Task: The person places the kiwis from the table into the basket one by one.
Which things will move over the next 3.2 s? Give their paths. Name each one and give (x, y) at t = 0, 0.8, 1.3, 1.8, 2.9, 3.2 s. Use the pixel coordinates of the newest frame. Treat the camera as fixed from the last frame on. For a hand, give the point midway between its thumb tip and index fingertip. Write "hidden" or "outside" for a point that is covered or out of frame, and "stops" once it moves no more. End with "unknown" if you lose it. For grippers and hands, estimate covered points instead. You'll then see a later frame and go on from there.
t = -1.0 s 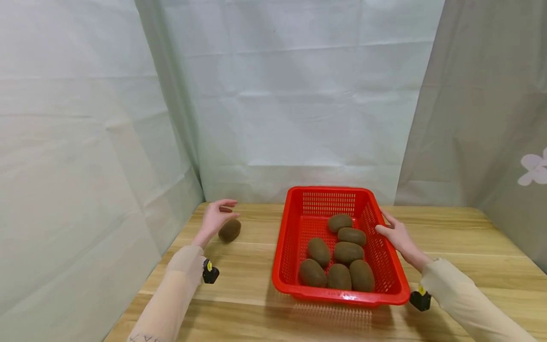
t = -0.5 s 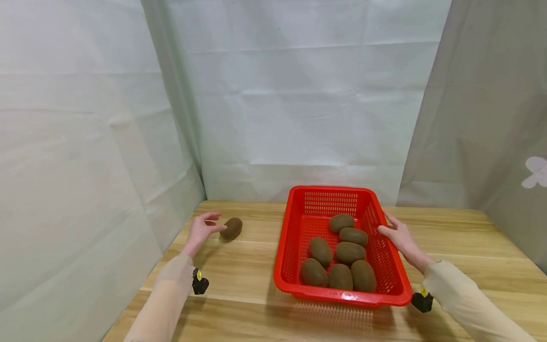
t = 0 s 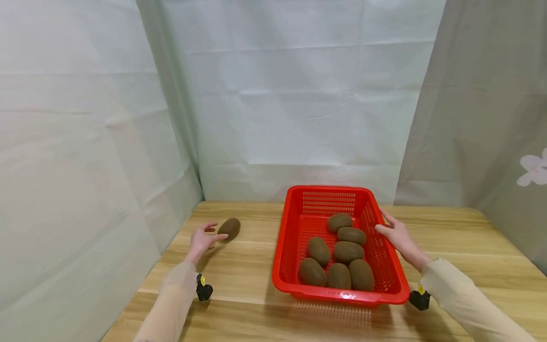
brown kiwi: (229, 229) (229, 228) (230, 229) (228, 221) (258, 199) (278, 202)
left hand: (212, 230) (216, 229) (218, 229) (216, 221) (246, 199) (264, 199)

